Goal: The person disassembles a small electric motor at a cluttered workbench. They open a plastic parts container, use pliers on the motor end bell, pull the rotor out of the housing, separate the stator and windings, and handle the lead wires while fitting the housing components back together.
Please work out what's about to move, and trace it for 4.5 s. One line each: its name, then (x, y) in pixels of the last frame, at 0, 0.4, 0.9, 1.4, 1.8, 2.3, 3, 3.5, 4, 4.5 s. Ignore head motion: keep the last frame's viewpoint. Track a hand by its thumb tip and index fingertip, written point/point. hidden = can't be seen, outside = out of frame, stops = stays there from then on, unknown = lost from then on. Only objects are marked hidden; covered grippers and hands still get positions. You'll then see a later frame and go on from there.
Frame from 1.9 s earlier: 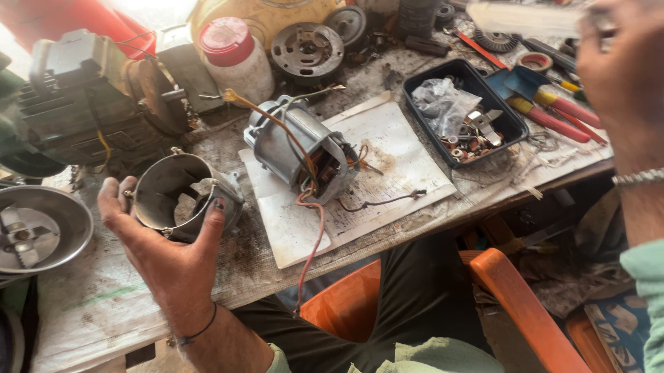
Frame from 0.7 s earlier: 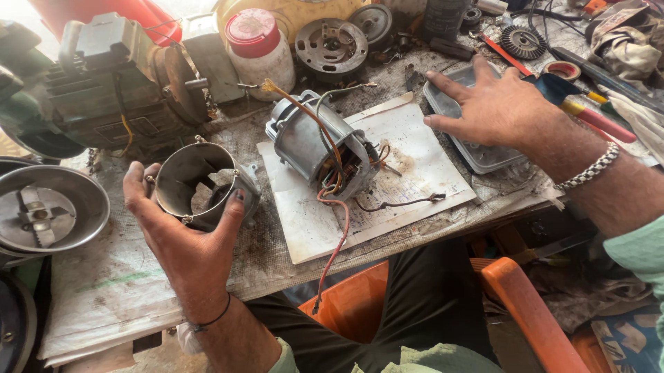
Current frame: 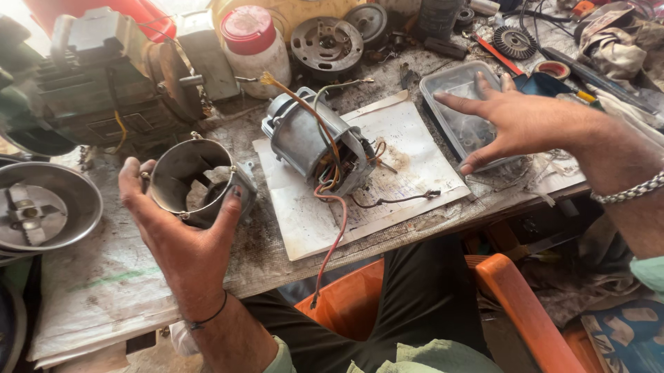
right hand: (457, 171)/(436, 91) (447, 163)/(436, 111) (439, 146)/(428, 107) (426, 144)/(422, 84) (421, 136)/(419, 81) (421, 121)/(430, 72) (440, 142)/(498, 69) (446, 163)/(528, 91) (502, 155)/(547, 139) (530, 114)/(536, 102)

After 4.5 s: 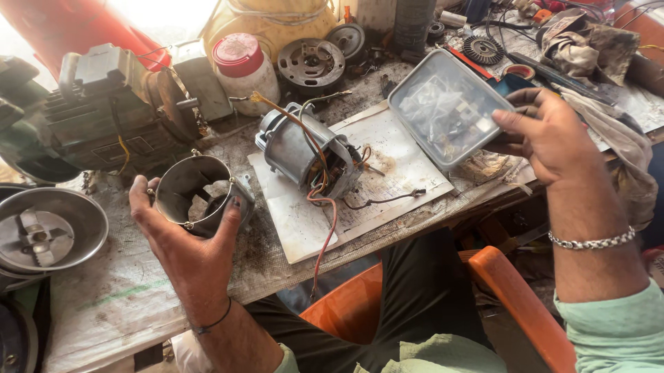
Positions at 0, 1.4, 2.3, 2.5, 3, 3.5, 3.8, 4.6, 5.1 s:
clear plastic lid: (451, 108) (541, 207) hidden hidden hidden hidden hidden hidden hidden
black plastic parts container: (452, 113) (541, 211) hidden hidden hidden hidden hidden hidden hidden
hollow metal motor housing: (202, 197) (191, 197) (255, 206) (261, 208) (271, 209) stops
left hand: (235, 207)/(139, 178) (225, 211)/(139, 192) (296, 224)/(211, 172) (297, 234)/(224, 178) (300, 232)/(238, 179) stops
right hand: (503, 113)/(509, 102) (556, 193)/(557, 181) (348, 245)/(333, 223) (313, 220)/(310, 202) (316, 221)/(318, 201) (324, 225)/(318, 204) (323, 224)/(321, 206) (324, 224)/(314, 203) (325, 223)/(314, 204)

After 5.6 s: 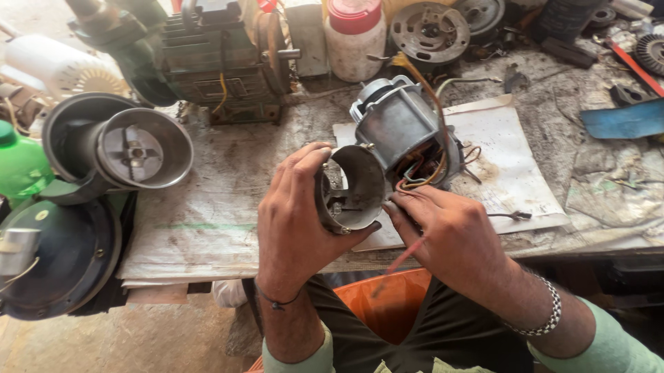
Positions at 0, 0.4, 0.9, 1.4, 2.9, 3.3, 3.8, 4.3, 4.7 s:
hollow metal motor housing: (351, 189) (348, 189) (345, 188) (344, 187) (372, 233) (374, 319) (467, 250) (476, 263) (471, 264)
left hand: (371, 221)/(326, 150) (369, 223)/(326, 151) (368, 221)/(324, 150) (370, 222)/(323, 148) (399, 255)/(355, 180) (384, 341)/(386, 240) (493, 285)/(456, 192) (499, 297)/(471, 204) (498, 299)/(463, 209)
right hand: (392, 215)/(394, 196) (390, 222)/(388, 196) (399, 216)/(390, 193) (500, 198)/(498, 179) (472, 265)/(438, 213) (459, 234)/(432, 188) (511, 215)/(506, 193) (522, 221)/(521, 198) (513, 221)/(511, 200)

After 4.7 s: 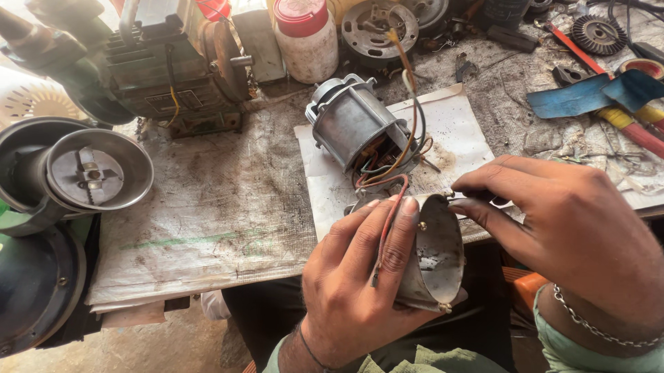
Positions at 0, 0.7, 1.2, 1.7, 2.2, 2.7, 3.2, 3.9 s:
hollow metal motor housing: (425, 252) (428, 245) (426, 241) stops
left hand: (456, 282)/(411, 200) (455, 278)/(420, 196) (455, 273)/(418, 192) (452, 271)/(412, 190) (451, 267)/(409, 191) (447, 268)/(406, 187) (446, 271)/(404, 185) (447, 271)/(410, 200)
right hand: (467, 206)/(464, 186) (465, 202)/(462, 181) (460, 202)/(455, 177) (455, 195)/(452, 175) (455, 195)/(448, 170) (544, 110)/(556, 98) (526, 126)/(531, 109) (444, 218)/(438, 193)

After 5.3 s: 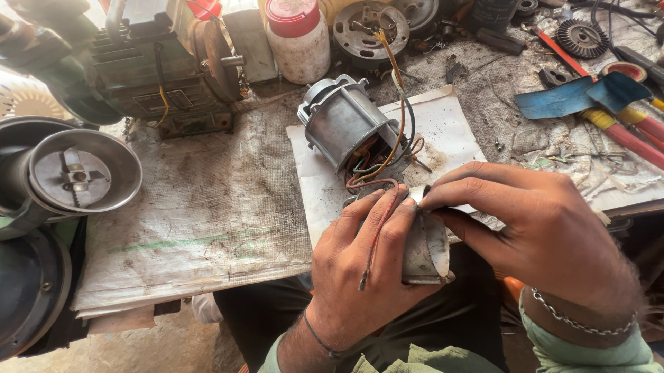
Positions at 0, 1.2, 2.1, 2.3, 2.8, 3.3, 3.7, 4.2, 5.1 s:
hollow metal motor housing: (419, 236) (420, 235) (418, 234) (420, 234) (419, 234) (419, 234) (419, 235) (417, 261) (188, 178)
left hand: (442, 270)/(408, 198) (440, 271)/(407, 201) (446, 272)/(412, 197) (445, 273)/(413, 198) (443, 274)/(412, 197) (444, 272)/(411, 197) (441, 272)/(409, 196) (444, 301)/(418, 219) (242, 188)/(138, 159)
right hand: (447, 225)/(434, 195) (517, 142)/(510, 123) (462, 299)/(461, 271) (466, 300)/(462, 266) (465, 304)/(463, 267) (458, 304)/(463, 272) (464, 304)/(464, 278) (493, 257)/(491, 239) (490, 189)/(485, 169)

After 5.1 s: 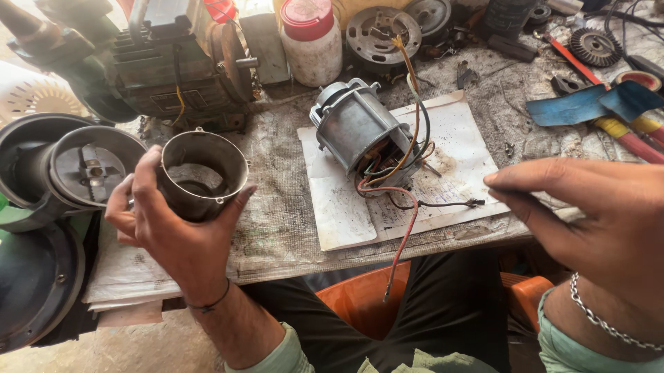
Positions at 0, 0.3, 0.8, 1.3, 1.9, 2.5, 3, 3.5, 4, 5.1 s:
hollow metal motor housing: (201, 176) (179, 166) (160, 179) (160, 189) (187, 179) stops
electric motor with lead wires: (363, 133) (363, 133) (363, 133) (363, 133) (363, 133) (361, 131) (371, 125) (368, 128) (385, 147) (386, 146)
left hand: (253, 188)/(154, 156) (223, 185)/(137, 172) (209, 189)/(113, 195) (209, 204)/(113, 198) (240, 211)/(136, 162) (328, 186)/(280, 138) (384, 154)/(346, 76) (379, 143)/(344, 89) (395, 164)/(354, 110) (401, 179)/(405, 150)
right hand: (501, 195)/(497, 175) (499, 182)/(499, 167) (490, 166)/(488, 150) (429, 163)/(428, 148) (425, 153)/(437, 133) (406, 151)/(417, 135) (400, 145)/(411, 115) (400, 147)/(412, 113) (417, 163)/(430, 117) (416, 167)/(424, 142)

